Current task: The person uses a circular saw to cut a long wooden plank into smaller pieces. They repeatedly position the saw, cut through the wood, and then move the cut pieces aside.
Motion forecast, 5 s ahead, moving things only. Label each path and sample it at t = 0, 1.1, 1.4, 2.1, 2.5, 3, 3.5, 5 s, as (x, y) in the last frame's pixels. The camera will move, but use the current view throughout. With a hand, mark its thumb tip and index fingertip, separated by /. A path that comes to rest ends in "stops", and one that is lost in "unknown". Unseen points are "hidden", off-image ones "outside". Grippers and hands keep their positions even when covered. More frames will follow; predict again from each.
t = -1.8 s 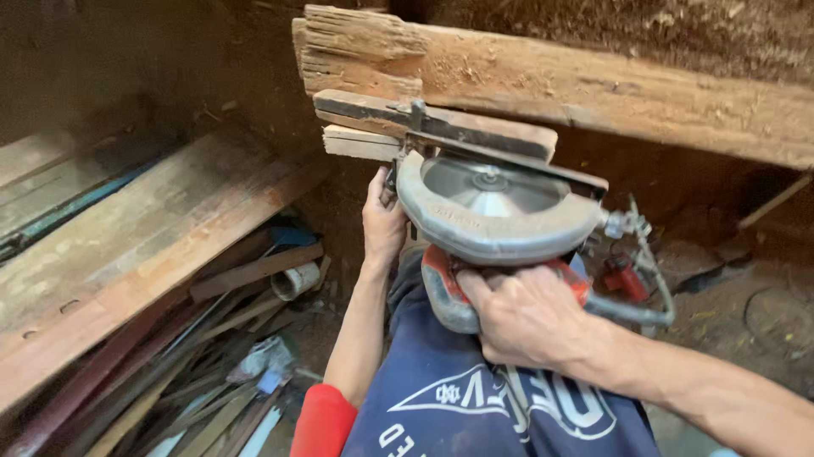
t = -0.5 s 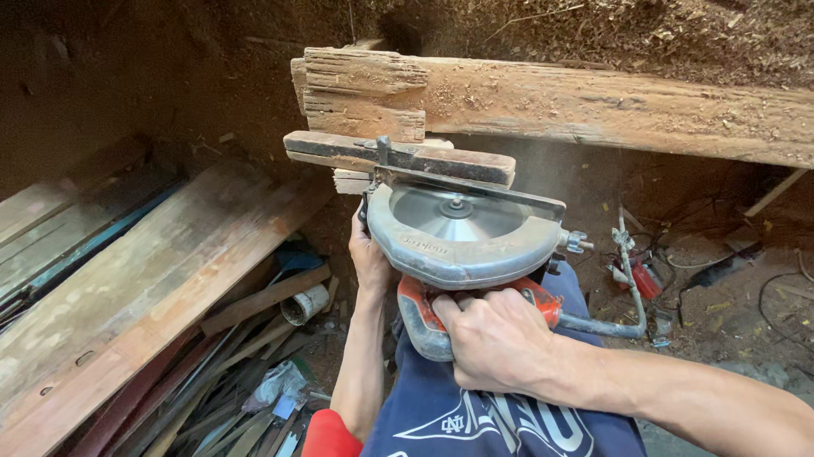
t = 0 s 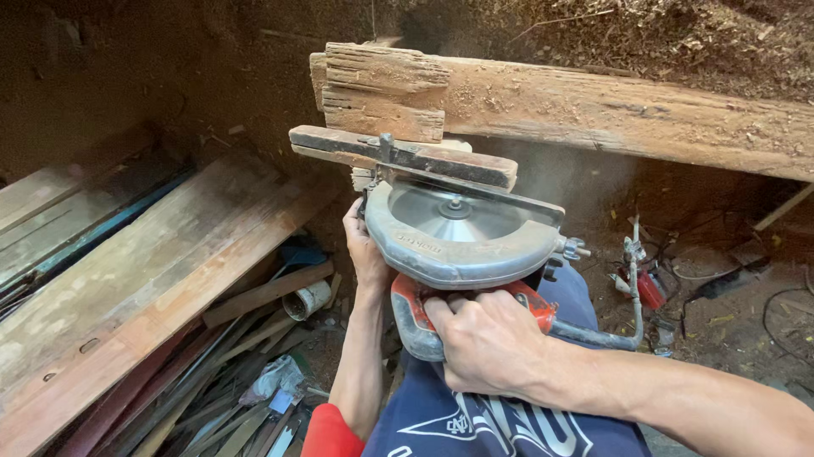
red and silver circular saw: (458, 250) (397, 244) (391, 243) (356, 232) (529, 255) (708, 266) (586, 264) (501, 249)
left hand: (385, 214)/(367, 196) (340, 207)/(322, 195) (334, 206)/(315, 195) (287, 209)/(265, 200) (336, 254)/(314, 232) (431, 245)/(417, 226) (479, 217)/(457, 191) (420, 210)/(402, 191)
right hand: (457, 348)/(448, 317) (384, 333)/(371, 296) (373, 331)/(363, 295) (369, 318)/(354, 293) (569, 373)/(530, 324) (658, 363)/(673, 312) (613, 373)/(582, 328) (534, 354)/(521, 323)

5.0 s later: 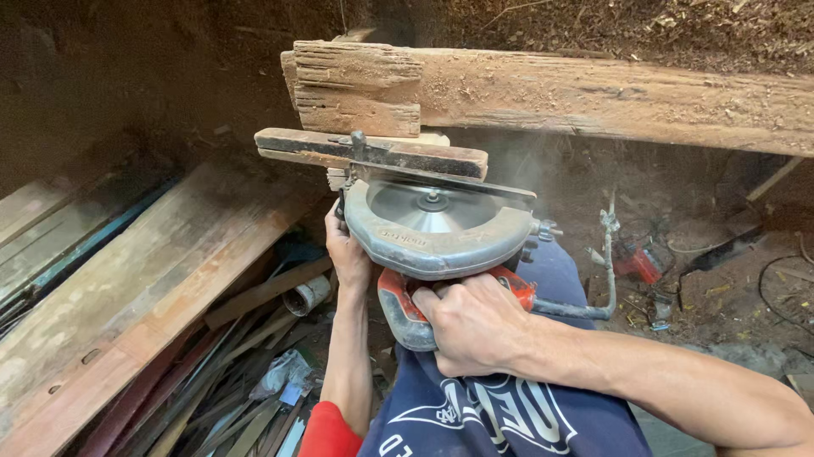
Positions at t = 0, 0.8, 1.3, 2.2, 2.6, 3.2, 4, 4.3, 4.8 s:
red and silver circular saw: (432, 245) (427, 234) (402, 234) (389, 235) (370, 236) (346, 232) (393, 245) (567, 228) (723, 8)
short pale wooden plank with slotted end: (338, 178) (338, 178) (338, 178) (338, 178) (338, 178) (338, 178) (338, 178) (338, 178) (413, 143)
left hand: (363, 212)/(349, 194) (345, 211)/(335, 196) (325, 211)/(319, 196) (332, 204)/(322, 195) (306, 207)/(297, 201) (282, 201)/(276, 199) (317, 268)/(283, 254) (424, 208)/(407, 181) (435, 118)/(406, 142)
right hand: (451, 340)/(440, 312) (451, 329)/(424, 290) (430, 322)/(401, 286) (386, 321)/(379, 298) (393, 322)/(371, 291) (374, 312)/(364, 291) (494, 315)/(446, 291) (592, 319)/(587, 273) (720, 92)/(724, 46)

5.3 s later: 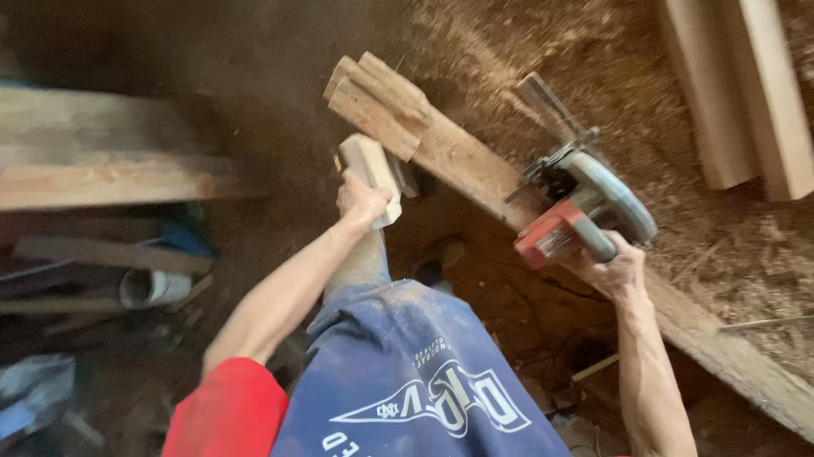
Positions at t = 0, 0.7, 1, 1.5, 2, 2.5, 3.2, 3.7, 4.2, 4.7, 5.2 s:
red and silver circular saw: (589, 197) (586, 224) (588, 228) (581, 217) (556, 220) (415, 225) (404, 221) (397, 220) (386, 232) (372, 237) (487, 265)
short pale wooden plank with slotted end: (370, 179) (406, 208) (405, 186) (387, 182) (316, 132) (316, 132) (316, 132) (316, 132) (316, 132) (316, 132) (359, 158)
left hand: (385, 192)/(352, 176) (366, 198)/(401, 189) (366, 190)/(400, 175) (368, 184)/(397, 168) (327, 213)/(320, 190) (365, 201)/(342, 170) (341, 199)/(338, 175) (333, 193)/(333, 171) (324, 198)/(327, 174) (311, 198)/(306, 173) (335, 156)/(355, 137)
right hand: (585, 250)/(594, 233) (577, 270)/(585, 259) (576, 268)/(586, 261) (572, 278)/(578, 259) (536, 270)/(550, 242) (393, 290)/(392, 253) (387, 288)/(381, 255) (375, 281)/(367, 250) (353, 283)/(354, 250) (342, 286)/(341, 256) (462, 333)/(474, 291)

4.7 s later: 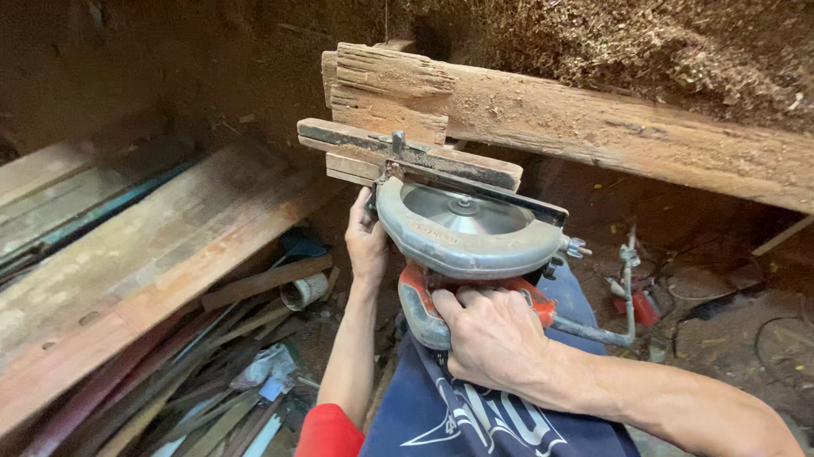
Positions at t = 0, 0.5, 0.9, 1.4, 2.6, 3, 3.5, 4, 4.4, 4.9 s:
red and silver circular saw: (467, 248) (629, 267) (703, 289) (683, 284) (672, 277) (661, 283) (539, 269) (512, 258) (496, 262) (476, 256)
short pale wooden plank with slotted end: (356, 169) (418, 165) (469, 188) (481, 188) (456, 183) (444, 170) (383, 170) stops
left hand: (384, 215)/(367, 186) (389, 160)/(402, 134) (453, 160)/(447, 163) (459, 169)/(471, 165) (435, 185)/(454, 177) (412, 173)/(434, 161) (429, 231)/(408, 197) (432, 216)/(414, 189) (421, 215)/(413, 191) (407, 208)/(405, 190)
right hand: (463, 340)/(449, 305) (615, 350)/(619, 303) (682, 346)/(702, 311) (663, 337)/(679, 300) (644, 341)/(659, 305) (627, 351)/(647, 310) (539, 352)/(514, 312) (512, 338)/(512, 319) (493, 344)/(488, 320) (473, 338)/(467, 310)

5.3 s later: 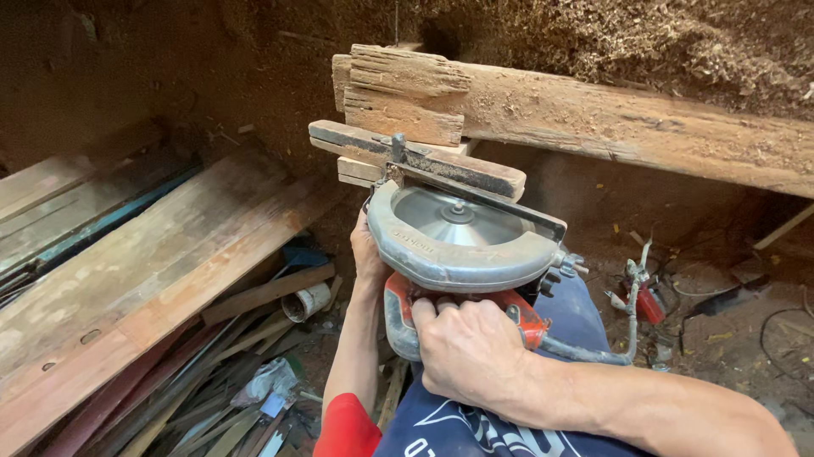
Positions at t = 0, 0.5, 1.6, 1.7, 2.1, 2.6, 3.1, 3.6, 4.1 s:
red and silver circular saw: (454, 260) (429, 254) (403, 245) (404, 246) (401, 247) (397, 248) (389, 245) (380, 245) (349, 247)
left hand: (389, 210)/(387, 190) (375, 211)/(361, 193) (350, 234)/(337, 214) (349, 242)/(334, 223) (351, 251)/(336, 233) (347, 255)/(329, 240) (343, 252)/(322, 240) (333, 243)/(310, 234) (274, 216)/(250, 211)
right hand: (439, 347)/(438, 320) (403, 342)/(404, 315) (372, 333)/(375, 310) (372, 334)/(376, 310) (370, 333)/(374, 310) (364, 333)/(369, 313) (357, 330)/(360, 309) (349, 328)/(352, 307) (359, 356)/(344, 320)

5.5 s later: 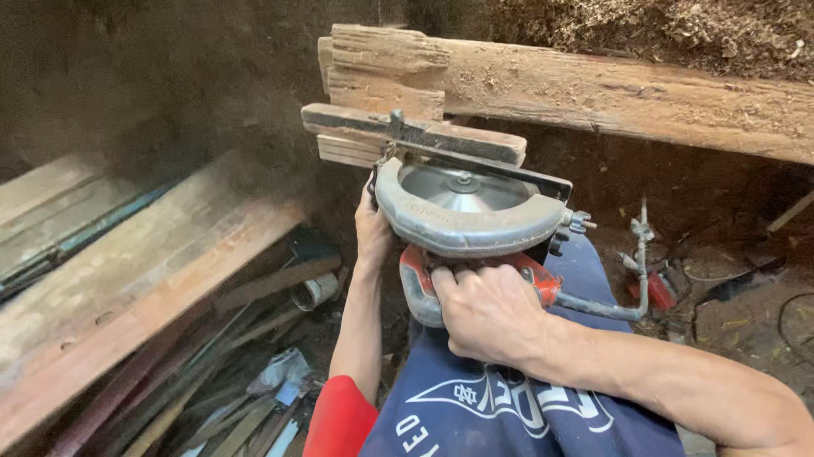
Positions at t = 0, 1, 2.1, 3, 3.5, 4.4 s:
red and silver circular saw: (464, 228) (393, 225) (364, 218) (357, 212) (663, 206) (506, 214)
left hand: (394, 192)/(385, 167) (337, 188)/(337, 171) (318, 187)/(301, 169) (279, 200)/(250, 184) (400, 207)/(392, 192) (420, 181)/(414, 160)
right hand: (460, 315)/(453, 290) (372, 304)/(372, 279) (344, 296)/(342, 267) (381, 319)/(347, 277) (619, 301)/(638, 251) (512, 308)/(505, 281)

